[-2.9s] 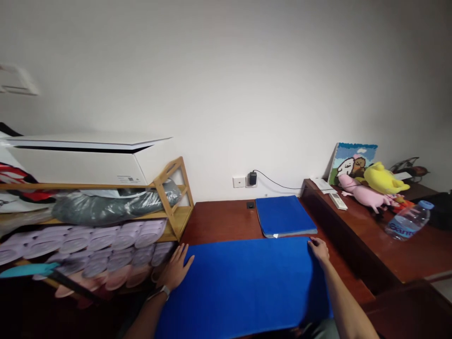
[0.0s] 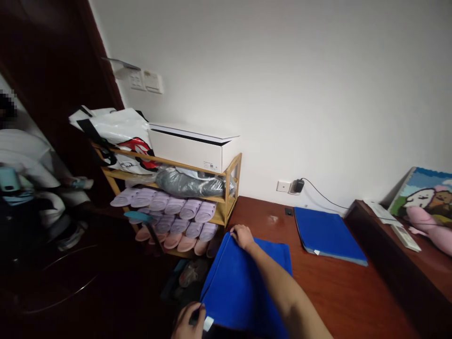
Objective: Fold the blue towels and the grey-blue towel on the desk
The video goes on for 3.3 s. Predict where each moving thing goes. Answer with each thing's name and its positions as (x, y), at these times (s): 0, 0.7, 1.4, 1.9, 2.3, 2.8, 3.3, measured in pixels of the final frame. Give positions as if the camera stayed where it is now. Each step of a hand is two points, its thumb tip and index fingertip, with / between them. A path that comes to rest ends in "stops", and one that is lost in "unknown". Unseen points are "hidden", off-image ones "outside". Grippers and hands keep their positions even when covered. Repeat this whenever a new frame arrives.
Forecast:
blue towel: (242, 285) (262, 266) (295, 279) (307, 320) (281, 281) (268, 278) (265, 278)
left hand: (200, 304)/(206, 303) (224, 250)/(223, 249) (254, 243)/(248, 235) (248, 263)/(242, 256) (251, 221)/(249, 218) (255, 255)/(258, 245) (245, 275)/(244, 270)
right hand: (232, 233)/(230, 233) (311, 228)/(309, 228) (376, 267)/(363, 259) (419, 309)/(401, 299) (317, 223)/(312, 223) (282, 290)/(286, 274) (293, 271)/(293, 257)

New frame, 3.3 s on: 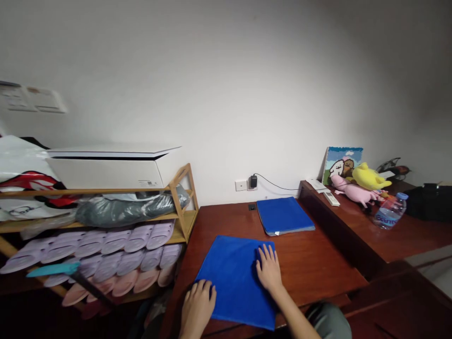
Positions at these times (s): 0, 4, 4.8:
right hand: (258, 260)/(258, 248) (260, 247)/(262, 237) (258, 247)/(261, 236)

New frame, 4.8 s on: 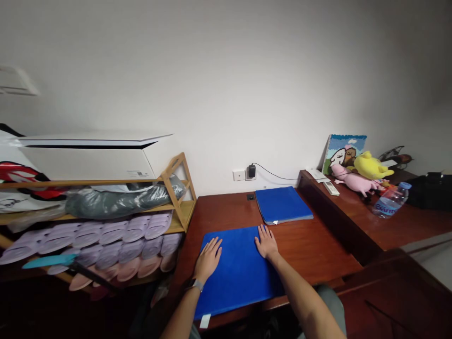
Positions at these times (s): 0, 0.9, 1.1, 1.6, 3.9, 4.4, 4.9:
left hand: (220, 247)/(223, 241) (249, 237)/(251, 232) (234, 239)/(236, 231) (218, 242)/(217, 231) unknown

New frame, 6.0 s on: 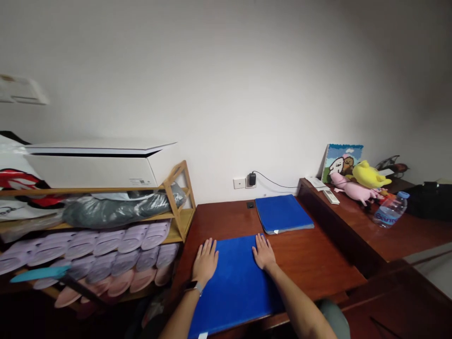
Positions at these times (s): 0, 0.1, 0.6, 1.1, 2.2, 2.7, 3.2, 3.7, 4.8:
left hand: (220, 251)/(219, 240) (233, 250)/(235, 239) (212, 255)/(209, 245) (232, 255)/(233, 243) (245, 269)/(244, 253) (205, 286)/(197, 271) (236, 279)/(236, 260) (204, 296)/(200, 278) (209, 285)/(202, 267)
right hand: (254, 246)/(256, 235) (254, 246)/(256, 235) (254, 245)/(256, 235) (256, 254)/(258, 242) (258, 269)/(261, 254) (258, 268)/(262, 254) (261, 281)/(263, 264) (261, 281)/(264, 264) (259, 270)/(261, 255)

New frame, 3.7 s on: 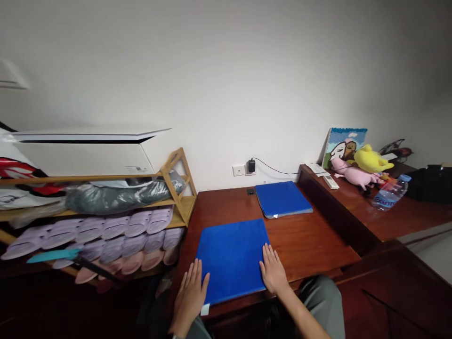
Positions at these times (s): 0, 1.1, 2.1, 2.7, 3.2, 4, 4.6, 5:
left hand: (206, 274)/(202, 258) (211, 264)/(204, 249) (228, 236)/(224, 226) (215, 238)/(209, 228) (224, 243)/(219, 232) (238, 235)/(236, 224) (210, 238)/(204, 229) (216, 236)/(213, 225)
right hand: (260, 260)/(262, 246) (258, 251)/(260, 238) (253, 229)/(256, 219) (254, 234)/(257, 224) (254, 234)/(257, 224) (252, 229)/(255, 219) (252, 229)/(256, 220) (253, 233)/(256, 223)

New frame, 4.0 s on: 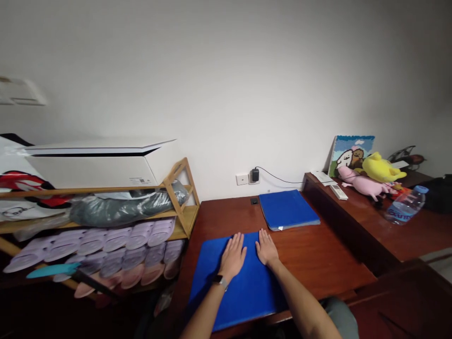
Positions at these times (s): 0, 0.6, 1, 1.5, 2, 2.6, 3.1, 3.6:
left hand: (242, 249)/(240, 236) (213, 252)/(207, 242) (219, 250)/(217, 237) (215, 265)/(210, 251) (214, 267)/(213, 251) (206, 285)/(200, 268) (227, 278)/(223, 259) (197, 299)/(199, 280)
right hand: (257, 242)/(260, 232) (257, 243)/(261, 232) (257, 247)/(261, 236) (258, 247)/(261, 236) (259, 262)/(261, 249) (259, 262)/(262, 248) (261, 275)/(264, 259) (261, 276)/(264, 260)

